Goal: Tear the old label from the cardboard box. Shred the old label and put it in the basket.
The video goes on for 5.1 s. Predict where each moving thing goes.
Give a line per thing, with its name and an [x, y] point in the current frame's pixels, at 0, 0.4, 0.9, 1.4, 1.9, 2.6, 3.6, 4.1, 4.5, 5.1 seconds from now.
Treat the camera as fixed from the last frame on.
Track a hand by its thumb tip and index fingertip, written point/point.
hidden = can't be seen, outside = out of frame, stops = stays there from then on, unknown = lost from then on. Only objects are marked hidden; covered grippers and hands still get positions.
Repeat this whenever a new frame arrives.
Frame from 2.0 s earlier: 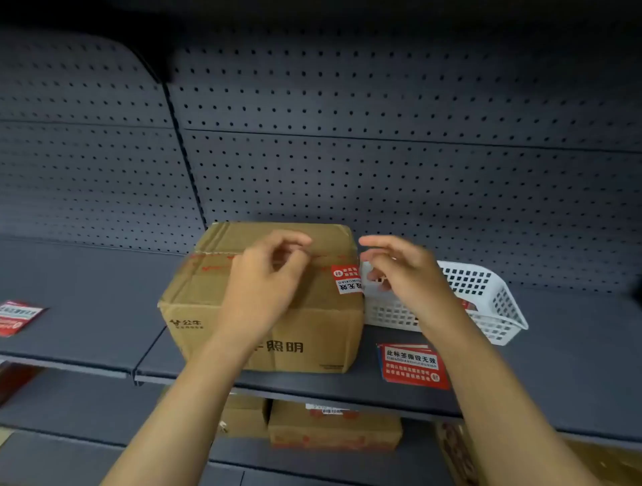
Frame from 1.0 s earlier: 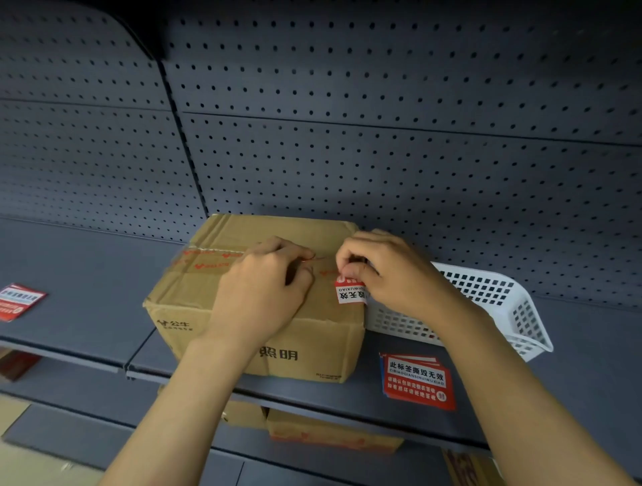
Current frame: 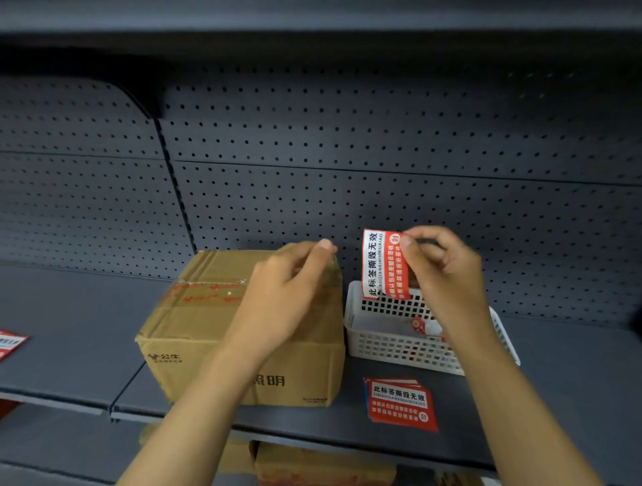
old red and white label: [386, 265] [396, 254] [408, 254] [395, 273] [400, 265] [393, 278] [448, 255] [441, 305] [421, 329] [421, 329]
left hand: [328, 243]/[339, 252] [375, 254]/[354, 234] [393, 266]/[394, 229] [386, 254]/[386, 245] [390, 244]/[389, 250] [385, 256]/[391, 253] [384, 259]/[388, 240] [410, 288]/[426, 278] [426, 294]/[441, 282] [409, 368]/[431, 350]
right hand: [406, 239]/[402, 240] [410, 242]/[427, 217] [420, 249]/[407, 224] [396, 265]/[389, 257] [402, 251]/[393, 247] [405, 265]/[397, 264] [446, 266]/[448, 246] [440, 308]/[434, 294] [459, 299]/[445, 289] [429, 375]/[423, 369]

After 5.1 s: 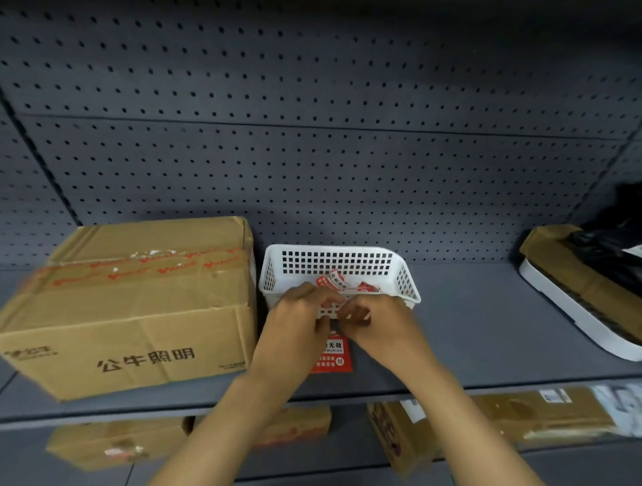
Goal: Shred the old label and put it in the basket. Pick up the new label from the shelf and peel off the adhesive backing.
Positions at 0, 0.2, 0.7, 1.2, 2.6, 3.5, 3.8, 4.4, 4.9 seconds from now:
new red and white label: [334, 354] [334, 354] [329, 351] [343, 311] [305, 188] [295, 195] [296, 194] [303, 221] [301, 221]
left hand: [322, 319]/[341, 299] [316, 349]/[332, 326] [319, 355]/[319, 325] [329, 305]/[333, 275] [286, 204]/[300, 199] [298, 200]/[312, 204] [294, 213]/[307, 206] [296, 214]/[304, 213] [305, 213]/[301, 213]
right hand: [342, 323]/[337, 318] [335, 347]/[333, 337] [334, 348]/[341, 335] [361, 297]/[359, 294] [309, 212]/[302, 193] [312, 214]/[303, 197] [305, 207]/[303, 202] [314, 210]/[303, 210] [309, 216]/[298, 221]

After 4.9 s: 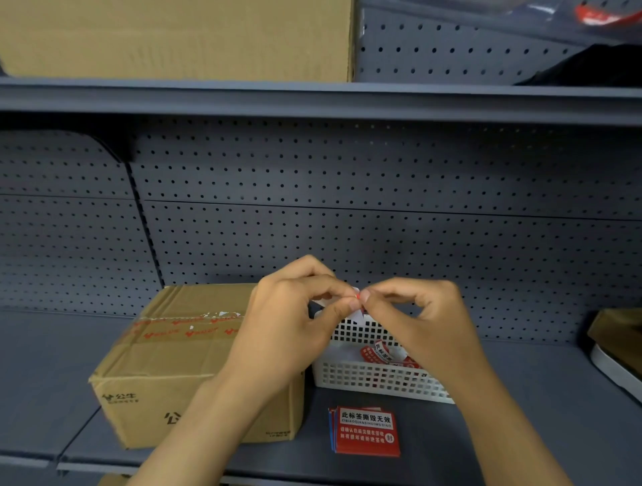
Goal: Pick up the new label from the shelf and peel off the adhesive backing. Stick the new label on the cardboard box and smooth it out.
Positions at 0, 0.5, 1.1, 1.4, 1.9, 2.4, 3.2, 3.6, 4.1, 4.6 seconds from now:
new red and white label: [357, 304] [357, 295] [355, 312] [359, 309] [359, 308] [383, 282] [463, 266] [451, 268] [400, 267] [354, 244]
white backing paper with red edge: hidden hidden hidden hidden hidden [354, 286] [368, 288] [370, 318] hidden hidden
left hand: [360, 296]/[357, 295] [354, 283]/[356, 286] [350, 290]/[353, 291] [353, 296]/[357, 298] [351, 297]/[356, 303] [338, 285]/[339, 296] [329, 280]/[331, 295] [373, 293]/[368, 302] [404, 267]/[398, 263] [348, 263]/[349, 245]
right hand: [363, 297]/[354, 302] [368, 289]/[353, 280] [363, 302]/[354, 289] [367, 300]/[355, 295] [368, 292]/[361, 300] [409, 276]/[396, 284] [501, 268]/[485, 269] [481, 262]/[466, 261] [419, 256]/[405, 258] [360, 247]/[347, 250]

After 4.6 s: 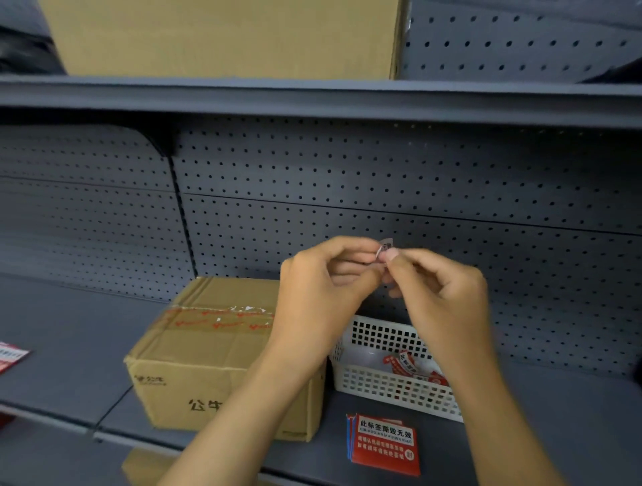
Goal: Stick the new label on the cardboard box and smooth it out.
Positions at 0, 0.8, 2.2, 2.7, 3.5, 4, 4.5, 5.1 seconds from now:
new red and white label: [385, 251] [246, 269] [245, 312] [246, 313] [239, 314] [234, 314] [229, 311] [228, 309]
left hand: [378, 270]/[380, 251] [218, 254]/[208, 241] [220, 303]/[226, 288] [228, 301]/[224, 291] [218, 303]/[243, 298] [212, 308]/[226, 304] [220, 316]/[238, 308] [211, 322]/[234, 316]
right hand: [392, 254]/[378, 256] [270, 259]/[271, 276] [262, 300]/[265, 320] [260, 305]/[266, 324] [221, 298]/[236, 287] [245, 303]/[256, 304] [225, 308]/[240, 307] [208, 317]/[222, 313]

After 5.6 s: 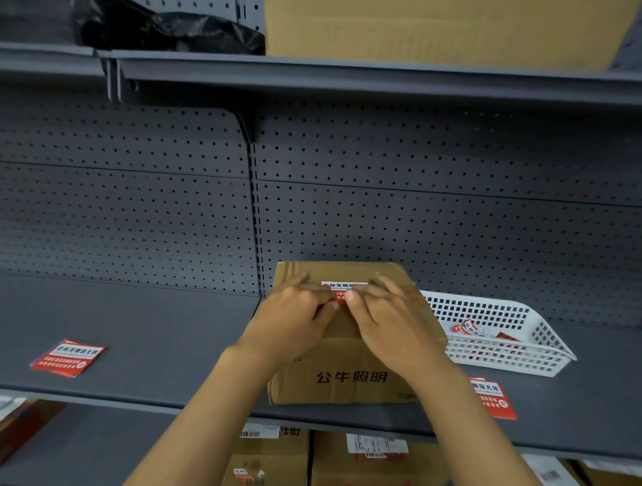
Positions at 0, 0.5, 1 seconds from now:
left hand: [336, 300]/[342, 292] [322, 307]/[330, 298] [310, 301]/[320, 295]
right hand: [353, 290]/[347, 291] [371, 294]/[369, 298] [370, 306]/[366, 297]

